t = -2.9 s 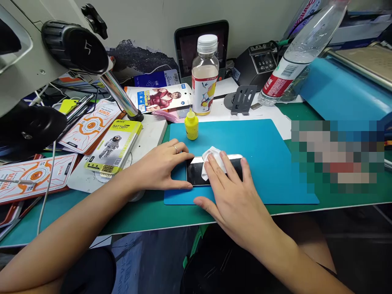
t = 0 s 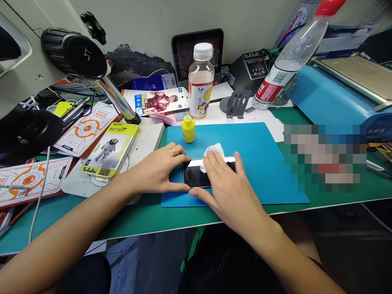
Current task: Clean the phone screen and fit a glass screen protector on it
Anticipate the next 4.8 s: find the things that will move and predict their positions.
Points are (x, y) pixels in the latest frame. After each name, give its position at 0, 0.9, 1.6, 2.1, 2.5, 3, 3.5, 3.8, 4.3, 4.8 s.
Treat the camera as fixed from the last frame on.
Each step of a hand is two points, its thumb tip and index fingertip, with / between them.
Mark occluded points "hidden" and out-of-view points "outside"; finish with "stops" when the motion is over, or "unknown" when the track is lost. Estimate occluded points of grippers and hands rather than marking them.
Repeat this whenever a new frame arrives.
white cleaning wipe: (212, 156) (240, 169) (228, 167) (223, 163) (221, 161) (220, 160) (220, 160) (216, 155) (207, 168) (219, 174)
right hand: (189, 190)/(203, 157) (227, 210)/(234, 172) (215, 198)/(223, 168) (206, 192)/(215, 161) (203, 189)/(212, 159) (203, 188)/(211, 159) (207, 190)/(212, 161) (201, 184)/(207, 157) (188, 213)/(198, 172) (209, 217)/(211, 180)

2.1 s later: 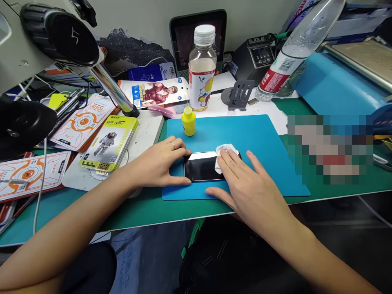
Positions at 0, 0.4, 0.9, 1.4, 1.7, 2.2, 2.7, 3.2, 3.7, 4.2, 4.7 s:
white cleaning wipe: (225, 157) (223, 155) (222, 154) (222, 154) (218, 148) (208, 162) (221, 168) (232, 153) (189, 164) (243, 166) (232, 162)
left hand: (191, 182)/(192, 156) (191, 182)/(191, 157) (191, 182)/(191, 156) (191, 182)/(191, 157) (191, 182)/(191, 156) (191, 183)/(191, 156) (191, 184)/(190, 157) (191, 183)/(190, 156) (191, 193)/(195, 147) (192, 188)/(194, 152) (192, 187)/(194, 153)
right hand: (207, 186)/(217, 155) (204, 183)/(214, 153) (204, 182)/(212, 152) (209, 183)/(214, 155) (202, 178)/(208, 150) (190, 206)/(199, 166) (210, 210)/(212, 174) (207, 185)/(222, 151) (169, 216)/(179, 169) (232, 202)/(235, 168) (221, 188)/(223, 161)

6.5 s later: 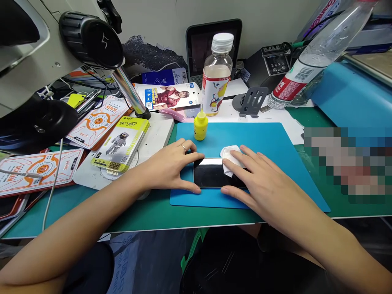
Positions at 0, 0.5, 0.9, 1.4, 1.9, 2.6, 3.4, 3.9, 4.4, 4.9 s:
right hand: (223, 187)/(224, 163) (227, 189)/(224, 164) (228, 186)/(222, 162) (231, 182)/(225, 159) (233, 187)/(226, 161) (227, 188)/(222, 162) (226, 187)/(223, 161) (230, 184)/(228, 159) (229, 187)/(225, 160) (225, 186)/(223, 158)

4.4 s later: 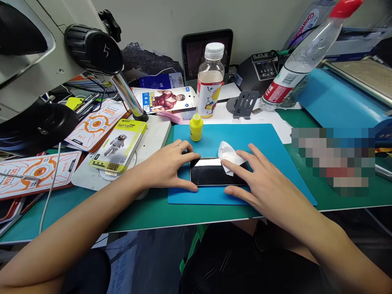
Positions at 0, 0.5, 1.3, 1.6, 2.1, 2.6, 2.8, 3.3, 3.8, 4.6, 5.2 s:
white cleaning wipe: (229, 156) (224, 151) (226, 157) (227, 158) (226, 157) (229, 162) (228, 161) (220, 163) (251, 168) (253, 164) (247, 159)
right hand: (223, 184)/(219, 159) (219, 183)/(217, 157) (215, 183)/(218, 160) (217, 183)/(218, 161) (215, 183)/(217, 161) (223, 190)/(223, 167) (213, 202)/(217, 164) (203, 213)/(211, 166) (238, 202)/(244, 169) (238, 179)/(245, 162) (226, 176)/(236, 159)

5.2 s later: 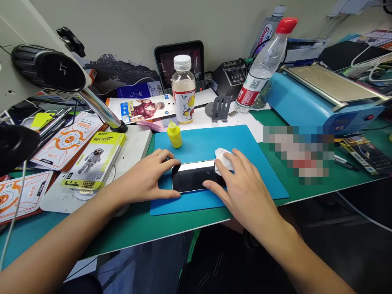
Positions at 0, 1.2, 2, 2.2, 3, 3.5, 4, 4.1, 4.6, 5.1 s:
white cleaning wipe: (224, 160) (220, 169) (214, 166) (213, 165) (209, 164) (201, 158) (204, 159) (206, 161) (240, 159) (239, 156)
left hand: (181, 194)/(182, 165) (181, 197)/(175, 169) (181, 195)/(174, 168) (181, 196)/(174, 167) (180, 195)/(174, 166) (180, 196)/(174, 167) (178, 197)/(173, 167) (178, 197)/(172, 167) (171, 186)/(172, 167) (178, 193)/(174, 167)
right hand: (205, 179)/(214, 161) (206, 203)/(209, 174) (204, 198)/(205, 174) (204, 196)/(204, 173) (200, 192)/(201, 169) (190, 189)/(194, 165) (198, 183)/(195, 165) (206, 182)/(200, 169) (242, 171)/(237, 163) (232, 177)/(226, 163)

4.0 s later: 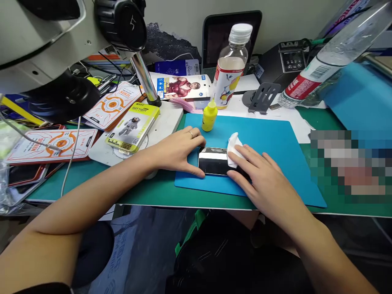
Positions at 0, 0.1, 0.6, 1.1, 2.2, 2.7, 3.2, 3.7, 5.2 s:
white cleaning wipe: (234, 149) (236, 152) (275, 156) (279, 153) stops
left hand: (204, 178)/(201, 149) (204, 177)/(201, 149) (199, 166)/(202, 149) (205, 174)/(204, 150) stops
right hand: (227, 169)/(225, 152) (237, 170)/(230, 157) (281, 168)/(275, 159) (268, 171)/(264, 157) (251, 175)/(250, 151) stops

